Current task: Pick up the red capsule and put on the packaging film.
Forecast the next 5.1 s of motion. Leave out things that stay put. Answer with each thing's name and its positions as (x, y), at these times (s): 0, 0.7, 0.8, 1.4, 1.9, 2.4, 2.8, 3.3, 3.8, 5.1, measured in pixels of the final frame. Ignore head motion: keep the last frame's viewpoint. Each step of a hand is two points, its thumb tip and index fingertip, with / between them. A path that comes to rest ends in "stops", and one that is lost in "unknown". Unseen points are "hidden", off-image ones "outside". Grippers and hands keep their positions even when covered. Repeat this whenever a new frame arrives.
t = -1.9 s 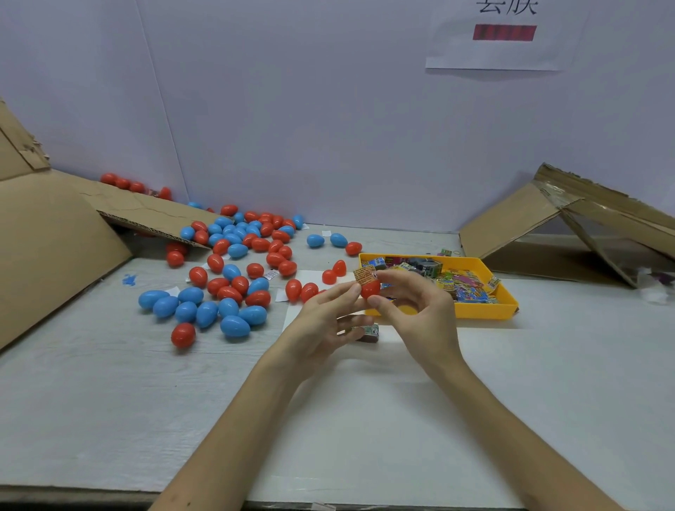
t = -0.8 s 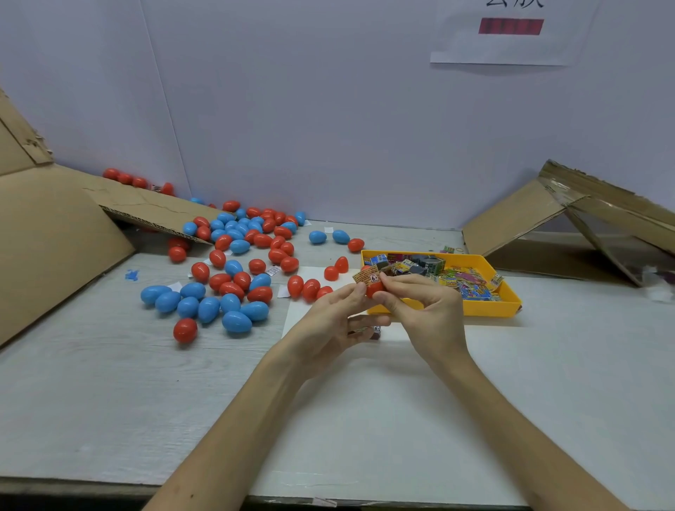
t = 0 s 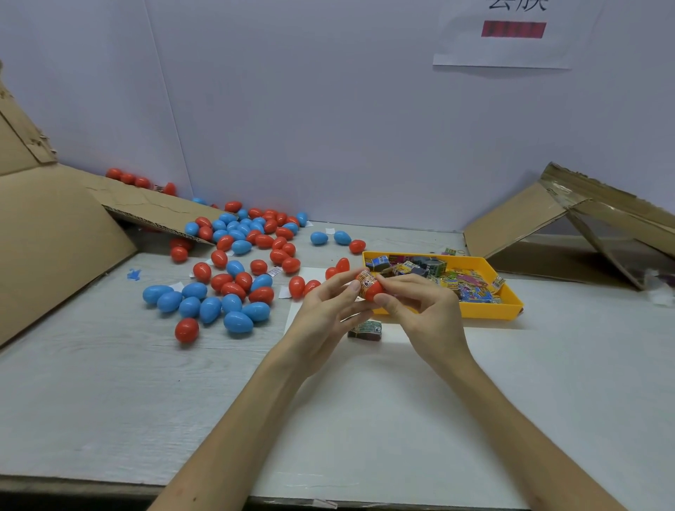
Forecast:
red capsule: (371, 289) (375, 287) (375, 288) (380, 292) (374, 283) (371, 290) (371, 294) (376, 282) (413, 267) hidden
orange packaging film: (366, 280) (370, 286) (371, 288) (375, 291) (378, 283) (378, 288) (377, 291) (383, 282) (409, 265) hidden
left hand: (362, 281)/(369, 268) (364, 277)/(366, 273) (365, 275)/(366, 270) (367, 283)/(371, 273) (361, 273)/(365, 261) (377, 291)/(374, 276) (379, 291)/(374, 278) (373, 280)/(369, 268) (366, 330)/(376, 314) (370, 338)/(378, 310)
right hand: (377, 296)/(379, 273) (373, 295)/(374, 273) (377, 290)/(375, 274) (384, 291)/(380, 281) (388, 289)/(381, 270) (383, 293)/(376, 281) (385, 297)/(377, 279) (388, 288)/(380, 275) (423, 265)/(412, 268) (386, 337)/(369, 323)

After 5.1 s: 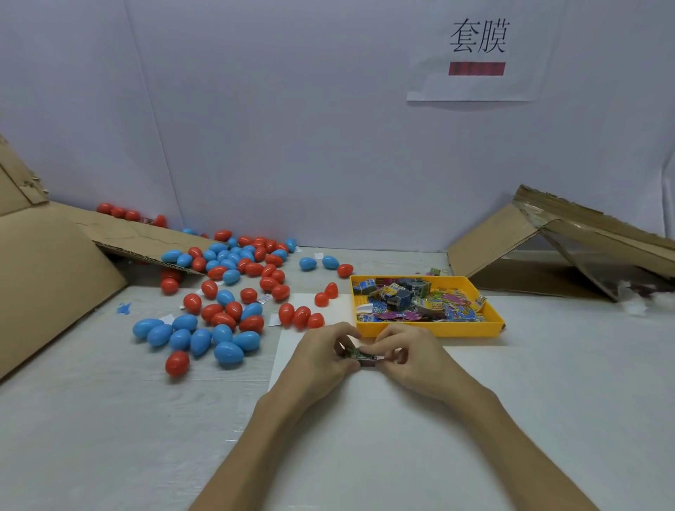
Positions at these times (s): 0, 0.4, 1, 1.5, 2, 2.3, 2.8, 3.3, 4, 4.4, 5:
green packaging film: hidden hidden (365, 353) (388, 334) (366, 319) (365, 324) (366, 327) (367, 329) (364, 339) (364, 340) (392, 311)
left hand: (359, 362)/(366, 334) (359, 364)/(363, 341) (359, 364)/(362, 343) (362, 364)/(366, 340) (362, 315)/(366, 335) (360, 319)/(364, 325) (369, 326)/(371, 330) (364, 330)/(369, 336) (361, 336)/(356, 344) (358, 336)/(356, 349) (317, 325)/(320, 299)
right hand: (374, 361)/(357, 347) (373, 361)/(364, 349) (377, 361)/(370, 350) (398, 331)/(391, 327) (382, 324)/(374, 313) (380, 322)/(371, 305) (367, 332)/(373, 333) (366, 336)/(366, 335) (366, 340)/(367, 338) (368, 336)/(362, 335) (396, 305)/(393, 300)

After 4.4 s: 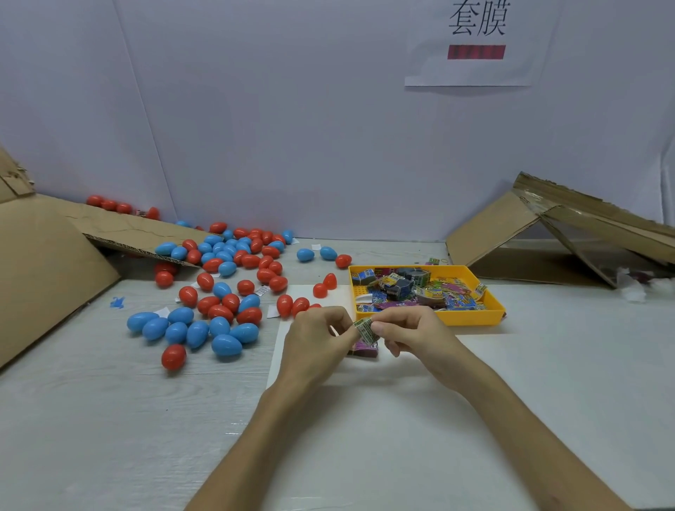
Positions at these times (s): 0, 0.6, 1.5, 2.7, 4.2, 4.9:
green packaging film: (365, 330) (393, 300) (381, 298) (378, 302) (375, 311) (374, 311)
red capsule: (314, 308) (315, 313) (350, 302) (355, 305) (363, 315) (362, 315)
left hand: (359, 326)/(357, 339) (316, 316)/(318, 290) (350, 299)/(352, 287) (355, 299)/(358, 290) (373, 317)/(366, 302) (369, 315)/(363, 299)
right hand: (369, 326)/(363, 324) (397, 294)/(394, 289) (390, 300)/(383, 287) (387, 306)/(377, 292) (383, 313)/(379, 287) (380, 315)/(381, 293)

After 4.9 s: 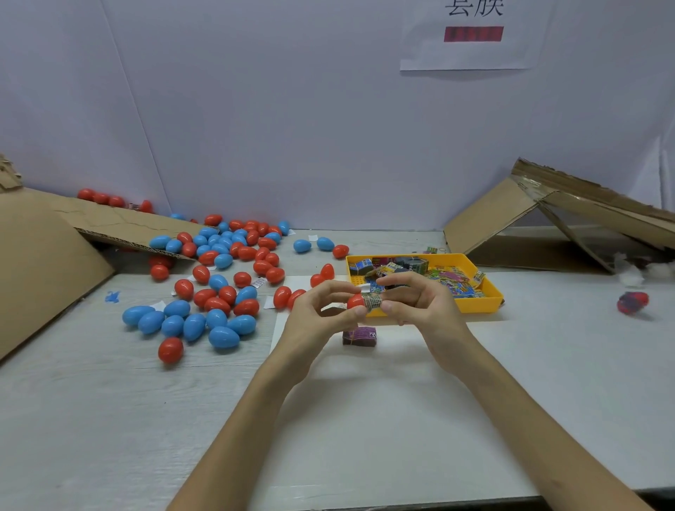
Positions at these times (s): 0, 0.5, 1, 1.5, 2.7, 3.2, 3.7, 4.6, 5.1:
green packaging film: (372, 300) (370, 302) (359, 290) stops
left hand: (367, 304)/(361, 288) (372, 314)/(361, 304) (359, 306)/(354, 301) (350, 291)/(357, 287) (358, 290)/(371, 289) (361, 293)/(373, 289) (359, 290)/(370, 284) (359, 293)/(370, 280) (357, 299)/(365, 278)
right hand: (378, 303)/(378, 282) (365, 311)/(366, 287) (360, 307)/(368, 281) (366, 304)/(365, 279) (363, 309)/(365, 278) (368, 310)/(373, 281) (362, 309)/(362, 279) (362, 308)/(367, 279) (362, 307)/(368, 274)

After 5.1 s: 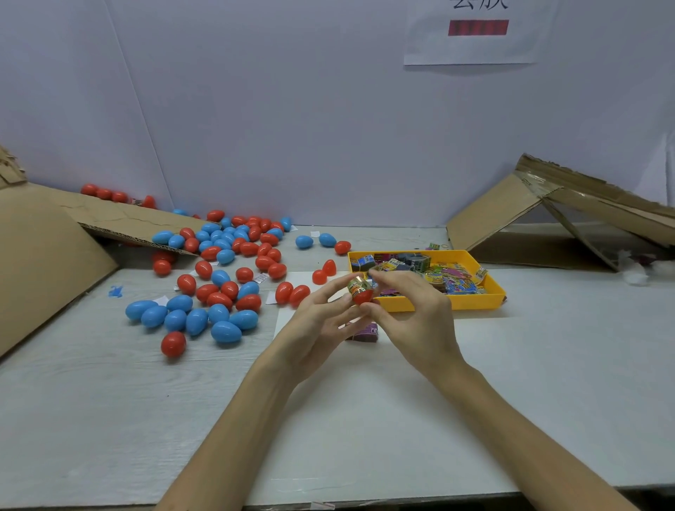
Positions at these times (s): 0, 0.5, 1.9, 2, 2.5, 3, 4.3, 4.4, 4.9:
green packaging film: (361, 284) (359, 288) (357, 304) (358, 304) (392, 278) (562, 173) hidden hidden hidden
red capsule: (362, 293) (363, 295) (360, 301) (360, 301) (387, 277) (557, 175) hidden hidden hidden
purple packaging film: hidden hidden hidden hidden hidden hidden (366, 329) (367, 330) (384, 331)
left hand: (358, 294)/(366, 274) (357, 289)/(364, 271) (354, 292)/(373, 287) (355, 292)/(374, 286) (351, 306)/(354, 293) (369, 333)/(375, 313) (359, 335)/(363, 312) stops
right hand: (364, 303)/(370, 269) (366, 305)/(370, 275) (365, 305)/(368, 302) (365, 305)/(370, 292) (396, 277)/(397, 266) (480, 192)/(469, 195) (377, 335)/(366, 327) (377, 335)/(367, 327) (388, 329)/(384, 329)

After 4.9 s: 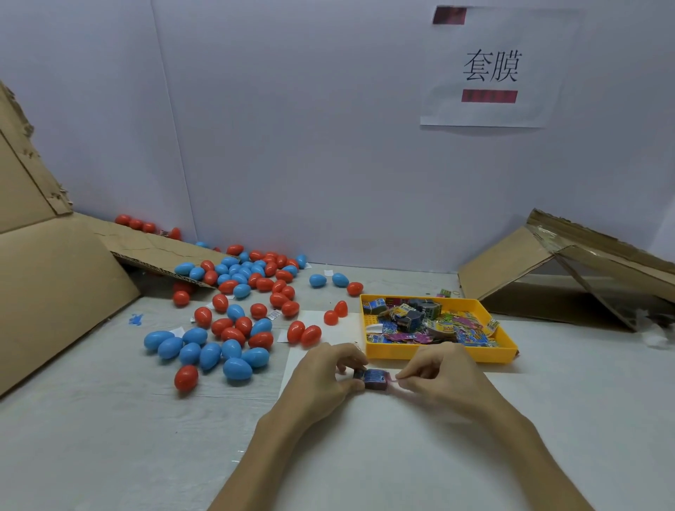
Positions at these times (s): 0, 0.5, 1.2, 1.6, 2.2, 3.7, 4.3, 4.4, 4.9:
purple packaging film: (393, 380) (384, 342) (378, 350) (379, 350) (381, 349) (378, 355) (388, 345) (387, 345) (383, 339)
red capsule: (311, 335) (311, 335) (311, 335) (311, 335) (311, 335) (311, 335) (317, 346) (320, 346) (351, 336)
left hand: (365, 381)/(369, 360) (368, 333)/(381, 356) (374, 350)/(379, 357) (378, 349)/(378, 361) (381, 353)/(381, 364) (376, 351)/(378, 357) (322, 343)/(326, 334) (329, 346)/(330, 331) (351, 328)/(354, 313)
right hand: (397, 378)/(393, 378) (393, 352)/(388, 340) (376, 361)/(376, 337) (376, 355)/(382, 351) (386, 349)/(386, 351) (384, 351)/(376, 349) (395, 341)/(388, 332) stops

